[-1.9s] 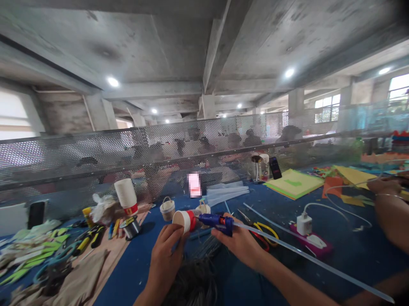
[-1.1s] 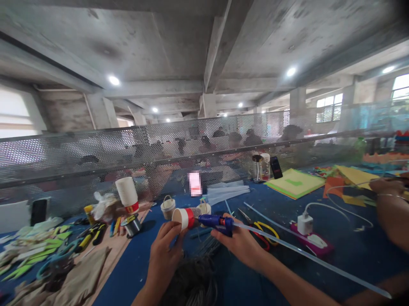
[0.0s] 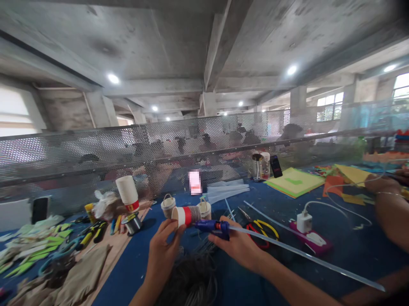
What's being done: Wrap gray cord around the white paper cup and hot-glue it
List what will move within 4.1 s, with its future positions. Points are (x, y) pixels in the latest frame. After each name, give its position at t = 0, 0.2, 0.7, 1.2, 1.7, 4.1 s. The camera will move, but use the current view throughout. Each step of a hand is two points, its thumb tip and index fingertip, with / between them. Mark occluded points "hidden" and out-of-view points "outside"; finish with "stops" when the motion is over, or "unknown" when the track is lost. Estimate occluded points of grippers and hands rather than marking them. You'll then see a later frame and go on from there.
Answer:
blue hot glue gun: (214, 228) (214, 229) (217, 223) (219, 218) (220, 216) (239, 217)
right hand: (212, 237)/(218, 236) (212, 238)/(219, 238) (215, 231)/(220, 231) (217, 226)/(218, 223) (217, 225)/(216, 223) (234, 208)/(236, 216)

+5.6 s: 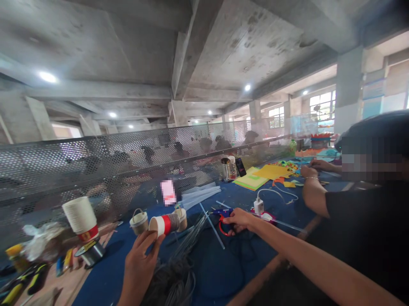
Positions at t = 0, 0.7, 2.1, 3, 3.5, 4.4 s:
white paper cup with red band: (164, 225) (162, 224) (179, 238) stops
left hand: (162, 237)/(160, 236) (158, 233)/(159, 232) (173, 241)/(173, 251) (172, 245)/(175, 248) stops

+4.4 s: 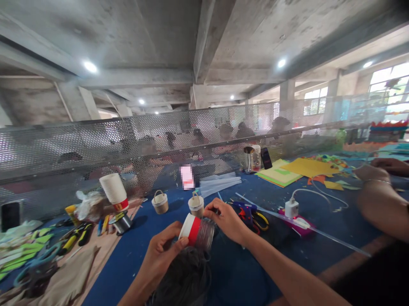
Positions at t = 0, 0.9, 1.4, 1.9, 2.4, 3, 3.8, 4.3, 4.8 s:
white paper cup with red band: (197, 233) (198, 233) (194, 224) (188, 219) (192, 227) (197, 233) (197, 232) (196, 232) (186, 221)
left hand: (188, 237)/(192, 240) (188, 239)/(192, 246) (185, 233)/(191, 232) (180, 227)/(184, 216) (182, 229)/(188, 230) (190, 234)/(191, 243) (190, 235)/(190, 246) (190, 232)/(190, 243) (179, 225)/(182, 232)
right hand: (205, 212)/(206, 215) (204, 214)/(204, 217) (205, 209)/(203, 214) (197, 228)/(196, 209) (207, 207)/(198, 205) (203, 216)/(200, 214) (203, 217)/(200, 215) (204, 221)/(198, 218) (200, 229)/(194, 232)

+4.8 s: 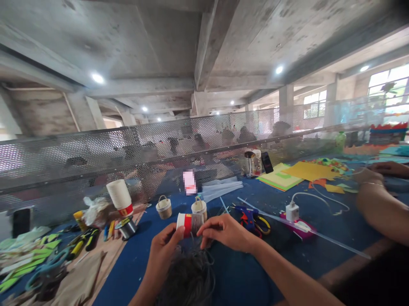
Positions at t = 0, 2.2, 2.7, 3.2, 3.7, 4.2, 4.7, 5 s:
white paper cup with red band: (190, 224) hidden (183, 221) stops
blue hot glue gun: hidden (229, 203) (211, 212) (211, 222) (209, 225) stops
right hand: (204, 231)/(199, 234) (228, 210)/(224, 210) (207, 222)/(207, 226) (207, 232)/(211, 231) (207, 236)/(217, 237) stops

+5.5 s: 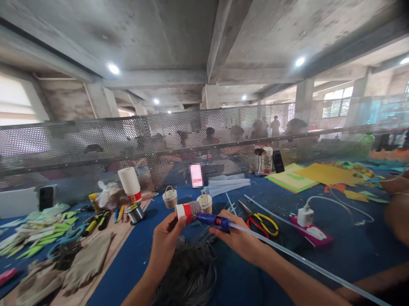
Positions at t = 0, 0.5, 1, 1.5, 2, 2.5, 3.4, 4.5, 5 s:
blue hot glue gun: (214, 221) (216, 220) (217, 217) (218, 215) (219, 214) (217, 217) (217, 217) (236, 203) (239, 213)
left hand: (186, 217)/(189, 215) (187, 219)/(190, 216) (188, 219)/(191, 216) (189, 221)/(191, 215) (190, 222)/(192, 216) (190, 220)/(191, 215) (185, 215)/(188, 213) (179, 215)/(181, 212) (179, 215)/(181, 213)
right hand: (212, 230)/(221, 232) (213, 228)/(222, 230) (214, 226)/(222, 228) (215, 224)/(222, 224) (215, 222)/(218, 221) (215, 225)/(220, 226) (213, 227)/(216, 227) (229, 200)/(232, 206) (240, 203)/(237, 209)

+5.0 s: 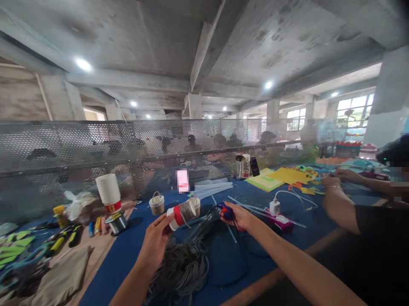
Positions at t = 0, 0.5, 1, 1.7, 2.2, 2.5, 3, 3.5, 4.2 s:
white paper cup with red band: (180, 215) (181, 216) (184, 216) (190, 219) (195, 224) (196, 225) stops
left hand: (175, 214)/(175, 213) (177, 215)/(177, 213) (180, 215)/(182, 212) (187, 220)/(189, 217) (192, 224)/(195, 225) (192, 225)/(194, 229) (193, 226)/(195, 231) (192, 226)/(194, 230) (191, 229)/(193, 234)
right hand: (225, 202)/(223, 208) (232, 201)/(229, 215) (201, 224)/(200, 220) (203, 208)/(201, 208) (203, 206)/(203, 207) (204, 206)/(203, 208) (203, 208)/(202, 210) (203, 209)/(202, 211) (204, 213)/(203, 215)

